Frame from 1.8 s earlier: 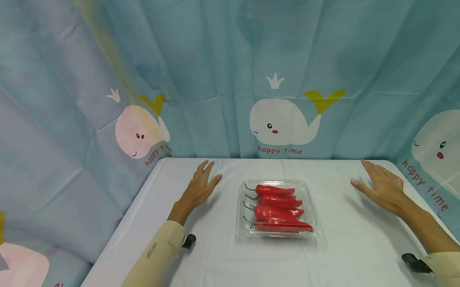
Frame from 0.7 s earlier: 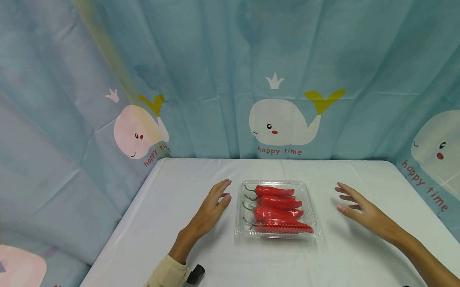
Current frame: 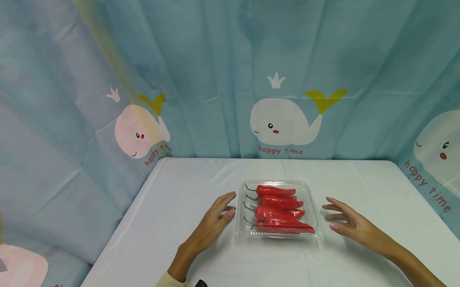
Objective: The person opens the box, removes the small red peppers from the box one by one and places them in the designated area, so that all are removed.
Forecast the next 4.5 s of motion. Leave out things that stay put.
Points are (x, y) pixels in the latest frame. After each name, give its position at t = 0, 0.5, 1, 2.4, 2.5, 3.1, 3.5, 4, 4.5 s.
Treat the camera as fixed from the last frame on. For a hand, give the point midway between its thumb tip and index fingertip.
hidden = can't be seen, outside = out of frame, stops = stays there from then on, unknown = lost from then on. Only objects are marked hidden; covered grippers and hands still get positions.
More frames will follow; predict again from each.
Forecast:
left hand: (231, 203) (235, 214) (238, 220) (237, 222) (237, 223) stops
right hand: (325, 213) (320, 220) (318, 224) stops

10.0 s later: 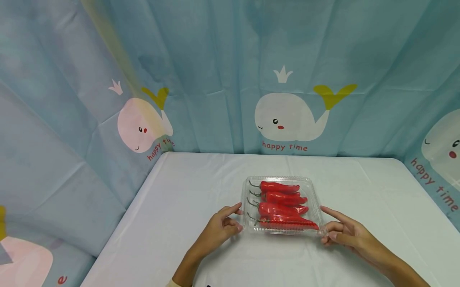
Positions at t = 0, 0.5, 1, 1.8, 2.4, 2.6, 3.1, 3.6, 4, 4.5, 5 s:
right hand: (322, 221) (322, 221) (322, 221) (322, 222) (321, 222) (321, 222) (320, 221) (320, 221) (321, 218) (320, 215) (320, 211)

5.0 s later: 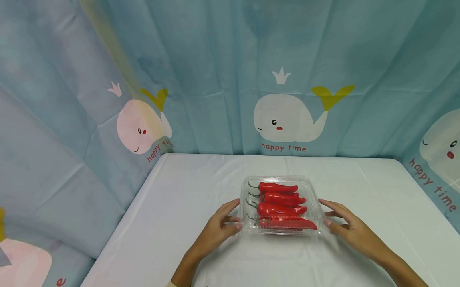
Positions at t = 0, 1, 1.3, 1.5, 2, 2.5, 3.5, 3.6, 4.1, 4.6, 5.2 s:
left hand: (237, 214) (238, 210) (238, 207) stops
right hand: (319, 212) (318, 197) (317, 192) (316, 189) (313, 179) (309, 174) (305, 176) (305, 177) (307, 178) (298, 180) (281, 194)

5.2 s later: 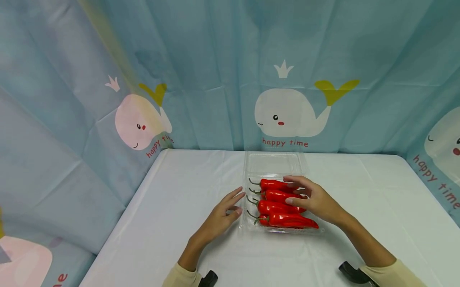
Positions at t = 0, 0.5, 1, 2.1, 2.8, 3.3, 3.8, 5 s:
small red pepper: (284, 196) (284, 196) (284, 196) (284, 197) (286, 196) (295, 188) (307, 187) (338, 190)
right hand: (282, 192) (277, 195) (278, 198) (277, 199) (280, 194) (290, 184) (304, 179) (337, 181)

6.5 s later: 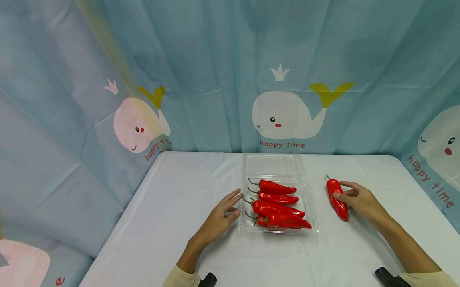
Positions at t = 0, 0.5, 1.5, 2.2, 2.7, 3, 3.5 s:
right hand: (338, 190) (338, 191) (342, 188) (333, 184) (319, 187) (308, 192) (293, 204)

